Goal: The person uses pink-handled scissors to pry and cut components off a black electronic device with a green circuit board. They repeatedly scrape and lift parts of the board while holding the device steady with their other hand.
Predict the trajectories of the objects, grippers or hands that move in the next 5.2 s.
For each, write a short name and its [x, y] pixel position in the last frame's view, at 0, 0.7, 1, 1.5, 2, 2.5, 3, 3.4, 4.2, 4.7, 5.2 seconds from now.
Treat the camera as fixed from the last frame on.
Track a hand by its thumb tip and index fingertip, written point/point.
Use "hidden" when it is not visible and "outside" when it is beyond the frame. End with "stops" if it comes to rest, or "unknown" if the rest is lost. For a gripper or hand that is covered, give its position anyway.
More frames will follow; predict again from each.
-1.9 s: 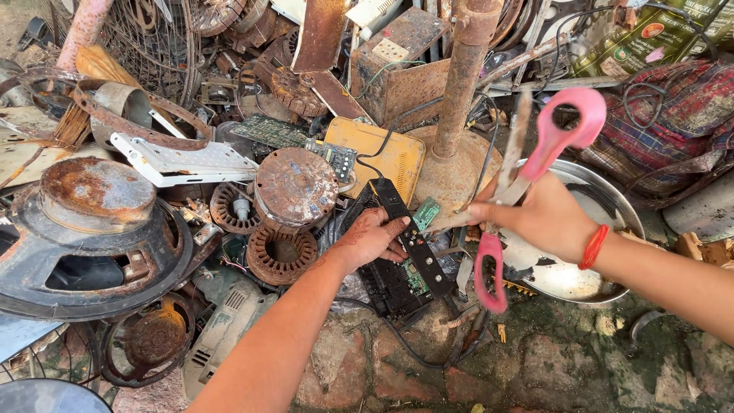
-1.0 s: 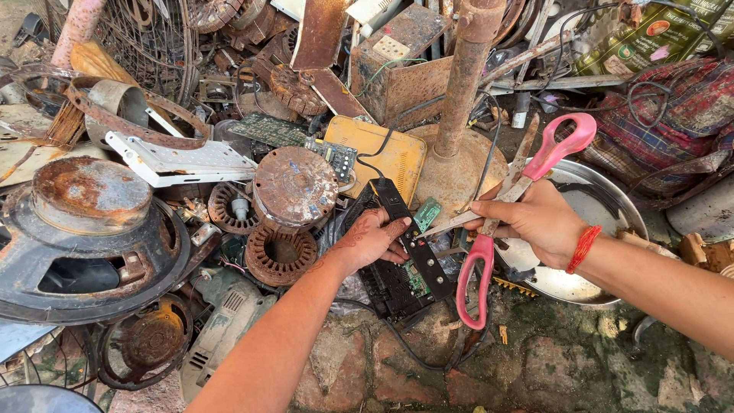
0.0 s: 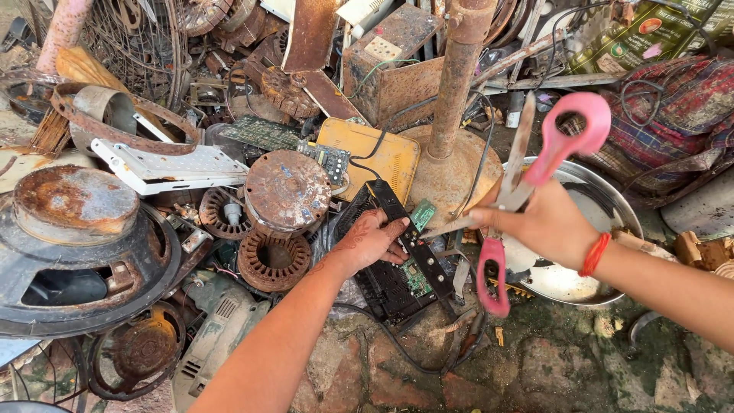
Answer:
pink-handled scissors: [514, 197] [511, 193] [507, 192] [513, 273] [515, 195] [510, 196] [507, 193] [533, 216] [430, 211] [403, 204] [403, 204]
right hand: [480, 220]/[479, 212] [479, 204]/[476, 201] [474, 205]/[472, 201] [489, 266]/[477, 255] [478, 210]/[476, 201] [477, 206]/[475, 206] [470, 206]/[472, 203] [468, 243]/[467, 233] [428, 238]/[440, 233] [410, 240]/[416, 233] [412, 239]/[419, 232]

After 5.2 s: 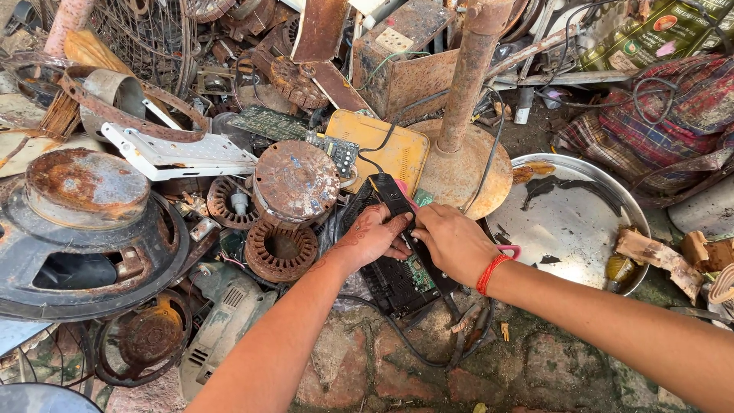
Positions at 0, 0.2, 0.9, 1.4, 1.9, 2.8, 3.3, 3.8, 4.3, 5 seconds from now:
black electronic device with green circuit board: [400, 255] [399, 254] [398, 255] [398, 255] [400, 255] [402, 253] [407, 252] [401, 270] [397, 271] [398, 265]
left hand: [410, 214]/[410, 225] [410, 214]/[410, 225] [410, 214]/[410, 225] [409, 215]/[410, 225] [410, 214]/[408, 226] [419, 225]/[416, 228] [437, 254]/[421, 229] [444, 263]/[430, 239] [447, 260]/[436, 228] [444, 259]/[438, 232]
right hand: [417, 234]/[424, 226] [418, 234]/[427, 228] [427, 228]/[434, 219] [417, 235]/[423, 227] [420, 230]/[426, 222] [423, 268]/[428, 242] [448, 261]/[448, 248] [449, 271]/[448, 262] [454, 279]/[445, 259] [455, 278]/[455, 269]

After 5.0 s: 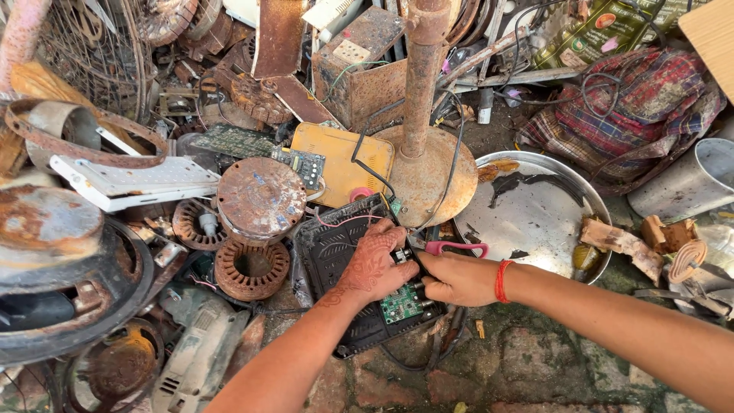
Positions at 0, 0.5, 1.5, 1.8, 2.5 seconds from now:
black electronic device with green circuit board: [369, 276] [371, 278] [394, 296] [391, 300] [388, 306]
left hand: [414, 266]/[406, 240] [410, 270]/[399, 244] [370, 258]/[380, 246] [378, 261]/[379, 252] [385, 271]/[380, 253]
right hand: [426, 284]/[426, 275] [427, 278]/[420, 273] [430, 263]/[416, 243] [421, 302]/[416, 266] [415, 306]/[419, 268]

